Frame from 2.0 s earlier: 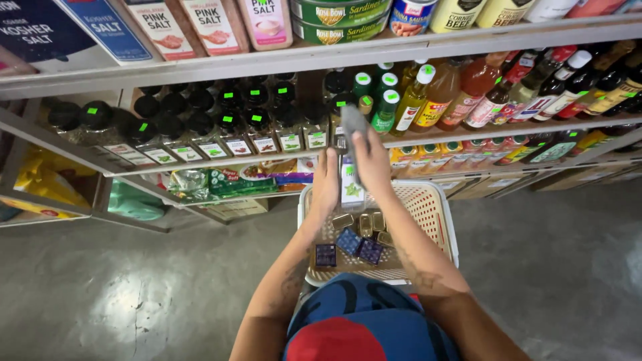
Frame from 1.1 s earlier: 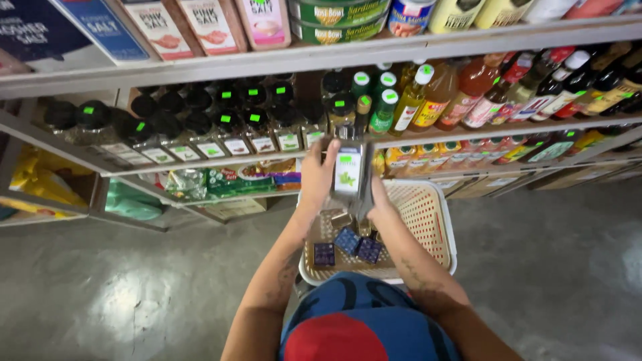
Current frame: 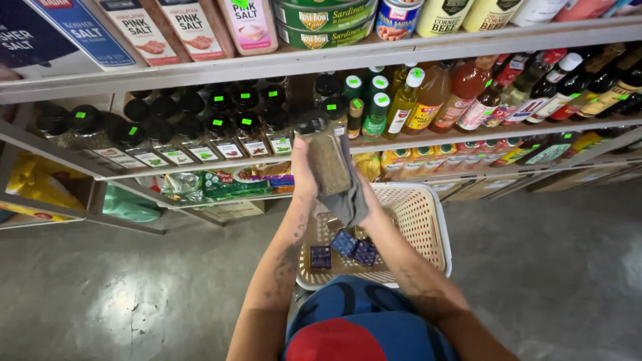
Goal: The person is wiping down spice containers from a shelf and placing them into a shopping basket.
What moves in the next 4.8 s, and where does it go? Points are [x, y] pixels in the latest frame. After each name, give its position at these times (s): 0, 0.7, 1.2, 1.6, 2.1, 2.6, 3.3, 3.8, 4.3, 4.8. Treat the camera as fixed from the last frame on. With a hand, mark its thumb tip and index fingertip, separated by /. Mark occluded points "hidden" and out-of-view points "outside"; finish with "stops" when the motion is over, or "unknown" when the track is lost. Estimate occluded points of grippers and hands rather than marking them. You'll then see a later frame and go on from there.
grey cleaning cloth: [347, 201] [364, 166] [342, 154] [345, 147] [335, 161] [342, 144] [343, 171] [347, 168] [325, 127] [314, 110]
thyme jar with black lid: [326, 158] [342, 166] [349, 172] [342, 181] [325, 162] [326, 161] [317, 152] [332, 131] [300, 92] [277, 87]
left hand: [306, 135]/[312, 124] [336, 143]/[323, 142] [351, 178]/[336, 149] [355, 165]/[345, 164] [339, 178]/[320, 155] [340, 164]/[318, 138] [300, 136]/[317, 144] [326, 147]/[306, 102] [295, 98]/[279, 77] [286, 83]/[278, 87]
right hand: [352, 155]/[330, 159] [371, 140]/[356, 139] [340, 179]/[346, 148] [354, 123]/[356, 127] [329, 137]/[333, 133] [347, 123]/[342, 121] [342, 160]/[346, 136] [323, 155]/[335, 107] [304, 104]/[320, 73] [284, 86]/[299, 74]

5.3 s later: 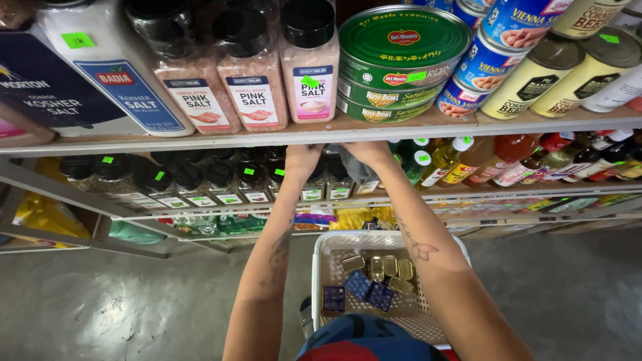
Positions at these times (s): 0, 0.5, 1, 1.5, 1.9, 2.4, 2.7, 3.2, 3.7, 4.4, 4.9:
grey cleaning cloth: [358, 168] [360, 166] [363, 167] [369, 181] [387, 200] [361, 212] [378, 215] [395, 246] [419, 222] [430, 222] [393, 246]
yellow pepper seasoning jar with black lid: [338, 180] [338, 180] [338, 180] [338, 180] [338, 180] [338, 180] [369, 176] [381, 208] [390, 221] [402, 233] [395, 235]
left hand: [329, 138]/[316, 135] [332, 144]/[317, 138] [337, 146]/[319, 136] [329, 160]/[319, 143] [313, 193]/[313, 160] [338, 194]/[339, 174] [360, 212]/[361, 198] [373, 230]/[365, 189] [406, 248]/[389, 210] [409, 251]/[393, 224] [382, 231]/[400, 225]
right hand: [332, 142]/[345, 134] [335, 145]/[347, 134] [338, 148]/[346, 137] [354, 163]/[352, 150] [344, 190]/[338, 163] [359, 184]/[358, 165] [367, 188]/[375, 155] [380, 220]/[390, 192] [427, 198]/[410, 194] [404, 227]/[443, 194] [398, 272]/[400, 269]

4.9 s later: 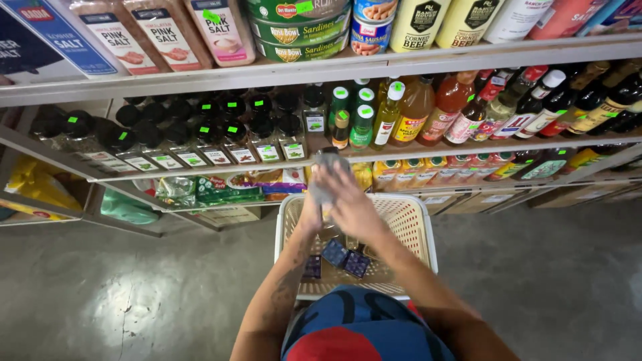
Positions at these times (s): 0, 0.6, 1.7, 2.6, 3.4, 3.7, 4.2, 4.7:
grey cleaning cloth: [323, 183] [346, 171] [334, 173] [305, 157] [319, 168] [322, 161] [305, 169] [328, 183]
yellow pepper seasoning jar with black lid: [329, 175] [329, 197] [305, 173] [298, 166] [314, 183] [314, 181] [297, 169] [302, 151]
left hand: [313, 169]/[333, 166] [320, 179]/[321, 177] [305, 157]/[298, 146] [298, 150]/[295, 152] [327, 204]/[315, 165] [323, 209]/[311, 166] [297, 153]/[292, 147] [306, 155]/[273, 148]
right hand: [326, 205]/[331, 204] [340, 153]/[336, 169] [323, 162]/[324, 160] [295, 168]/[303, 138] [296, 142]/[300, 148] [313, 140]/[302, 134] [304, 149]/[318, 115] [331, 139]/[316, 136]

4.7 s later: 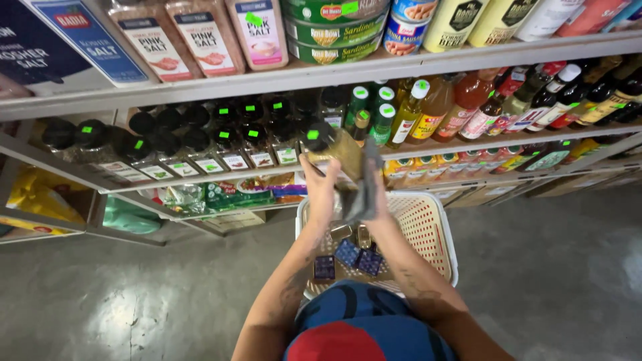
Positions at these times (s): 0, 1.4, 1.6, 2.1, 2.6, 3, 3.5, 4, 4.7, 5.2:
grey cleaning cloth: [365, 186] [339, 171] [350, 170] [338, 183] [361, 204] [355, 176] [361, 202] [383, 177] [348, 181] [362, 166]
yellow pepper seasoning jar with black lid: [334, 155] [324, 178] [347, 197] [339, 202] [341, 183] [328, 182] [337, 186] [337, 190] [330, 186] [341, 187]
left hand: [341, 159]/[301, 154] [312, 158]/[322, 159] [331, 162]/[340, 165] [308, 169]/[325, 171] [339, 167]/[320, 156] [302, 166]/[314, 164] [310, 160]/[309, 148] [307, 176]/[333, 174] [311, 181]/[337, 180] [317, 167]/[311, 171]
right hand: [369, 142]/[348, 140] [326, 213]/[321, 189] [351, 158]/[350, 137] [337, 177]/[333, 152] [366, 178]/[359, 178] [360, 179]/[367, 176] [357, 171]/[344, 176] [411, 156]/[399, 150] [360, 169]/[356, 164] [360, 146]/[369, 149]

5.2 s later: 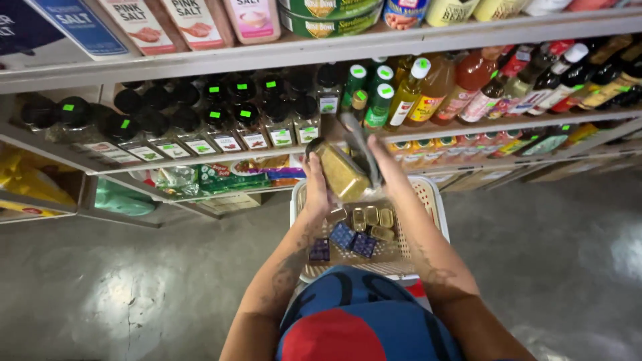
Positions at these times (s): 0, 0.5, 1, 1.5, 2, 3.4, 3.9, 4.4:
grey cleaning cloth: [361, 148] [356, 158] [368, 125] [407, 110] [374, 157] [364, 185] [360, 169] [397, 156]
yellow pepper seasoning jar with black lid: [339, 170] [337, 165] [348, 186] [341, 179] [347, 172] [341, 157] [344, 173] [355, 172]
left hand: [315, 150]/[308, 154] [343, 152]/[333, 153] [336, 162]/[356, 176] [318, 153]/[343, 163] [335, 152]/[331, 149] [314, 130]/[333, 139] [335, 144]/[351, 166] [354, 165]/[346, 153]
right hand: [359, 127]/[368, 131] [339, 176]/[355, 157] [369, 136]/[379, 129] [413, 112]/[427, 96] [355, 150]/[368, 147] [339, 176]/[357, 153] [357, 138]/[356, 149] [396, 119]/[392, 136]

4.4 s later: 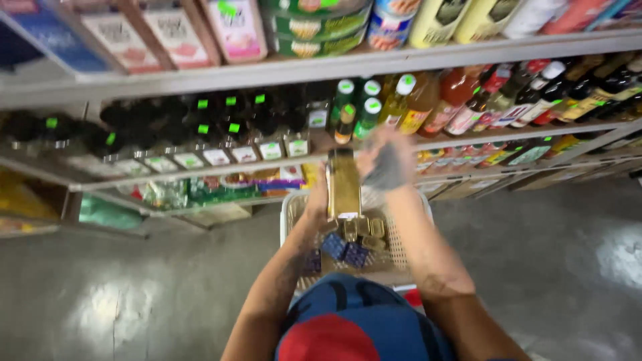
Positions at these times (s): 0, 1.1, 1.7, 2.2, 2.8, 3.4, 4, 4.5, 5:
grey cleaning cloth: [384, 168] [365, 194] [376, 169] [371, 191] [366, 190] [365, 200] [384, 174] [374, 177] [362, 185]
left hand: [343, 178]/[335, 167] [331, 142]/[341, 157] [330, 164]/[349, 177] [314, 152]/[342, 162] [315, 148]/[334, 163] [344, 175]/[337, 173] [326, 152]/[335, 157] [337, 168]/[335, 163] [330, 161]/[339, 163]
right hand: [382, 133]/[379, 150] [335, 185]/[360, 154] [378, 137]/[377, 147] [337, 160]/[354, 153] [334, 177]/[350, 159] [340, 175]/[349, 177] [382, 140]/[378, 146] [375, 138]/[370, 153] [358, 158]/[360, 160]

